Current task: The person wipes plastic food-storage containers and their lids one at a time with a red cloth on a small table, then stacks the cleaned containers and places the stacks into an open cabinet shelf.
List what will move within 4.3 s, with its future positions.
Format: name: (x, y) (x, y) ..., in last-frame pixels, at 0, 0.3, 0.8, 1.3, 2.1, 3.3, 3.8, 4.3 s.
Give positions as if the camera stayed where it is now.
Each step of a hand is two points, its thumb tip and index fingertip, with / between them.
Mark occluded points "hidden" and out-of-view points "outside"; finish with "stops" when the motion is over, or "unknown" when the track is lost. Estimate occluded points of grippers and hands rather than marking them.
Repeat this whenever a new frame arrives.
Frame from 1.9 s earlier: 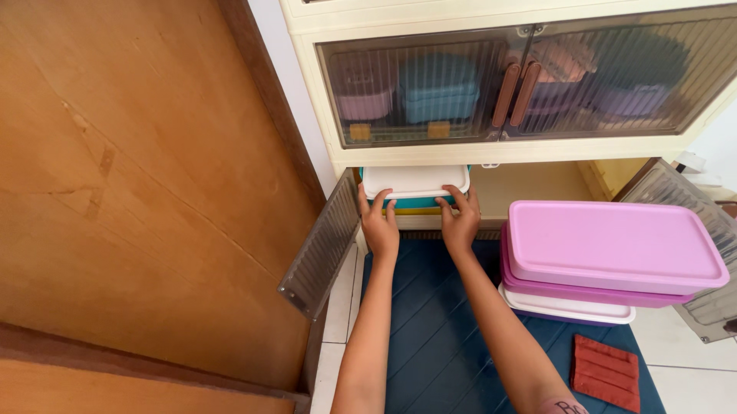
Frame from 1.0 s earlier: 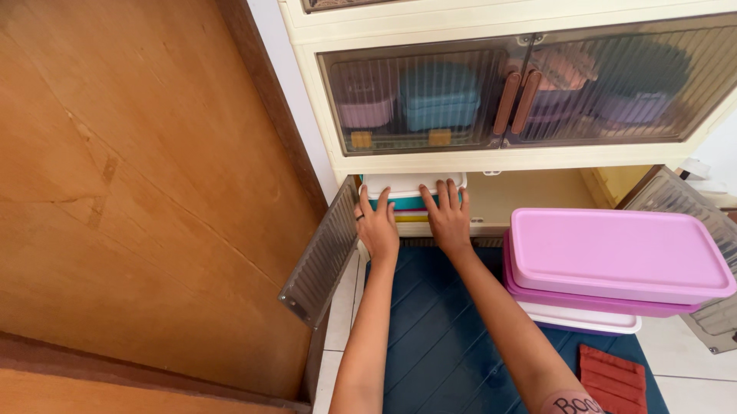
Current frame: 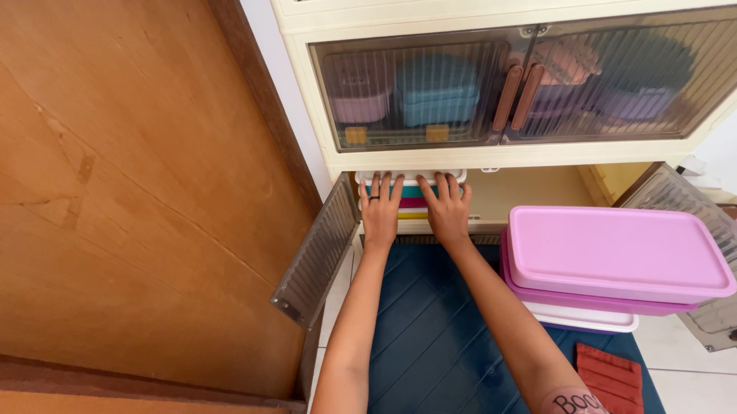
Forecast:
light pink container lid: (618, 250) (618, 250) (618, 250) (618, 250) (618, 250) (593, 260) (593, 261) (585, 260)
light pink rectangular container: (615, 291) (615, 291) (615, 291) (615, 291) (615, 291) (591, 301) (590, 300) (582, 298)
magenta container with matching lid: (599, 301) (599, 301) (599, 301) (599, 301) (599, 301) (599, 301) (597, 323) (596, 323)
purple container with white lid: (575, 319) (575, 319) (575, 319) (575, 319) (575, 319) (575, 319) (568, 335) (564, 334)
left hand: (392, 197)/(399, 176) (391, 195)/(397, 173) (389, 194)/(398, 172) (388, 194)/(397, 171) (431, 227)/(420, 200) (508, 264)/(495, 234) (500, 266)/(491, 239) (491, 267)/(486, 247)
right hand: (433, 195)/(421, 175) (433, 192)/(420, 172) (432, 191)/(420, 170) (434, 192)/(419, 169) (442, 236)/(438, 208) (667, 286)/(690, 263) (711, 300)/(665, 281) (696, 318)/(648, 291)

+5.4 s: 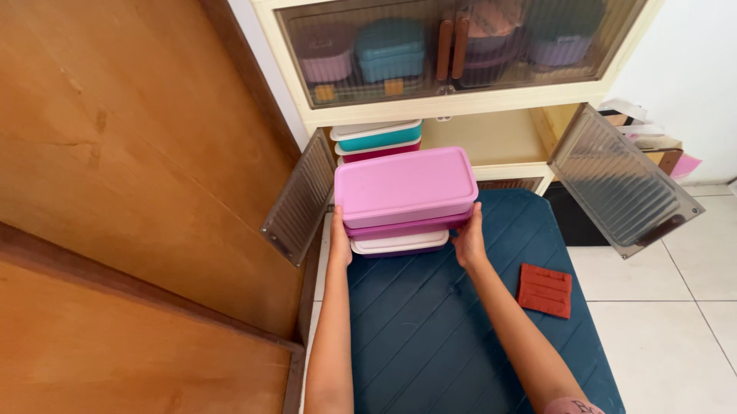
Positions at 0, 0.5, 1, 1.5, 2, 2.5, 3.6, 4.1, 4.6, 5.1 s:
light pink container lid: (405, 182) (390, 183) (395, 184) (474, 228) (479, 281) (462, 287) (468, 285) (468, 286) (470, 283) (454, 252)
light pink rectangular container: (408, 213) (392, 213) (397, 217) (473, 253) (480, 300) (463, 305) (470, 306) (470, 306) (470, 310) (468, 298)
magenta container with matching lid: (408, 227) (386, 229) (402, 223) stops
purple container with white lid: (400, 244) (375, 247) (392, 275) stops
left hand: (336, 209)/(346, 202) (324, 205)/(326, 188) (325, 208)/(323, 191) (392, 249)/(385, 220) (407, 305)/(400, 276) (397, 309)/(391, 285) (417, 327)/(396, 290) (419, 325)/(395, 289) (420, 329)/(405, 317) (420, 332)/(404, 327)
right hand: (480, 205)/(463, 198) (468, 193)/(462, 180) (464, 195)/(468, 176) (559, 254)/(559, 228) (558, 301)/(557, 278) (528, 300)/(534, 277) (406, 331)/(412, 302) (407, 323)/(411, 301) (406, 301)/(417, 295) (395, 256)/(405, 249)

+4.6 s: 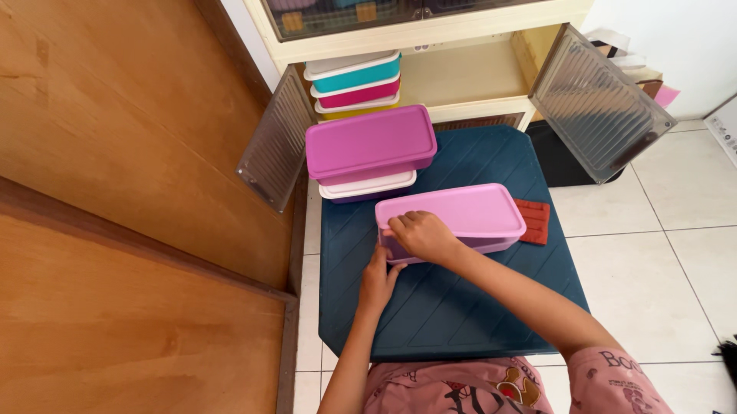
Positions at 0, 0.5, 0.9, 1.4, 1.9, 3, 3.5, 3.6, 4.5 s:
light pink container lid: (450, 214) (435, 186) (428, 184) (426, 180) stops
red cloth: (532, 222) (532, 222) (532, 222) (532, 222) (527, 220) (458, 225) (425, 238) (418, 238) (409, 243)
left hand: (404, 261)/(389, 251) (403, 264)/(388, 261) (403, 266)/(387, 260) (406, 267)/(389, 242) (440, 273)/(434, 233) (399, 231)/(393, 206) (404, 233)/(395, 209) (401, 232)/(395, 210) (394, 228)/(392, 207)
right hand: (388, 234)/(398, 228) (376, 190)/(385, 184) (372, 189)/(370, 185) (380, 184)/(372, 178) (526, 219)/(517, 200) (468, 234)/(457, 218) (420, 253)/(418, 248) (405, 248)/(402, 242) (419, 254)/(408, 245)

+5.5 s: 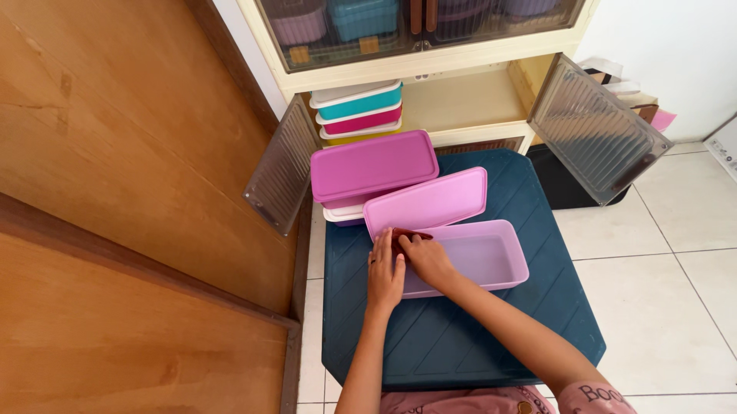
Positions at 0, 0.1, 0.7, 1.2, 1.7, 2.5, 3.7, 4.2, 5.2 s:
red cloth: (408, 238) (408, 239) (426, 240) (405, 279) (455, 279) (481, 237) (460, 250) (406, 254) (481, 292)
left hand: (401, 255)/(389, 230) (401, 255)/(389, 230) (398, 254)/(387, 230) (386, 251)/(376, 227) (399, 250)/(390, 232) stops
right hand: (409, 254)/(406, 241) (416, 250)/(415, 241) (428, 247)/(424, 237) (409, 282)/(386, 276) (467, 282)/(453, 285) (493, 244)/(496, 246) (475, 268)/(450, 257) (413, 259)/(399, 252) (487, 296)/(478, 278)

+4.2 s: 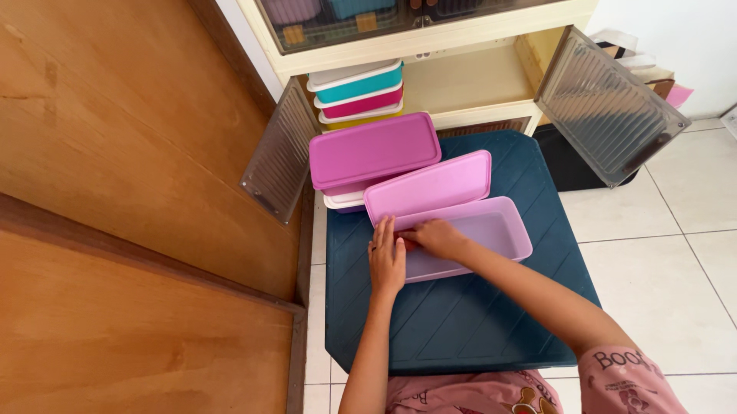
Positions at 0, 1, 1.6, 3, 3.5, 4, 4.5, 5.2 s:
light pink rectangular container: (457, 240) (458, 246) (465, 257) (466, 231) (462, 233) (465, 234) (474, 225) (443, 226)
red cloth: (410, 239) (486, 276) (494, 230) (459, 226) (522, 207) (494, 220) (543, 200) (431, 198)
left hand: (400, 240)/(392, 218) (403, 240)/(395, 218) (432, 271)/(407, 221) (441, 259)/(423, 212) (447, 263)/(426, 214) (453, 262)/(424, 213) (453, 257)/(422, 219) (453, 245)/(402, 205)
right hand: (417, 243)/(403, 237) (492, 280)/(482, 263) (495, 236)/(491, 226) (445, 248)/(450, 217) (506, 221)/(518, 196) (478, 235)/(485, 207) (544, 209)/(541, 193) (419, 229)/(418, 187)

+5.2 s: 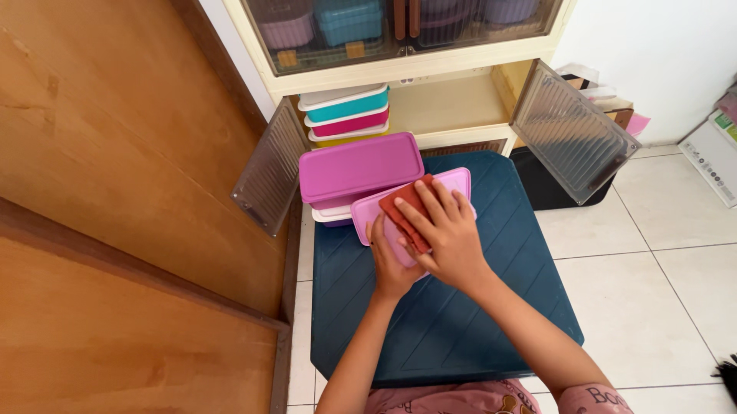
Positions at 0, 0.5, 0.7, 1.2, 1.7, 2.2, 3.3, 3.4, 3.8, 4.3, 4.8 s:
light pink rectangular container: (424, 238) (411, 241) (413, 237) (419, 231) (434, 224) (447, 241) (438, 232) stops
red cloth: (411, 209) (423, 197) (443, 196) (444, 198) (430, 199) (396, 241) (419, 232) (441, 215) (461, 227) (489, 210) (407, 255)
left hand: (433, 256)/(385, 218) (421, 247)/(373, 206) (416, 245)/(378, 203) (439, 246)/(418, 185) (438, 247)/(410, 201) (400, 260)/(386, 232) (416, 269)/(400, 236) (421, 276)/(403, 235) (410, 289)/(410, 234) (416, 275)/(411, 237) (390, 243)/(396, 228)
right hand: (400, 239)/(399, 199) (418, 223)/(416, 186) (443, 208)/(433, 181) (458, 213)/(437, 206) (439, 232)/(435, 193) (389, 266)/(385, 232) (424, 258)/(417, 227) (445, 242)/(440, 211) (448, 246)/(457, 221) (474, 221)/(493, 202) (404, 287)/(395, 258)

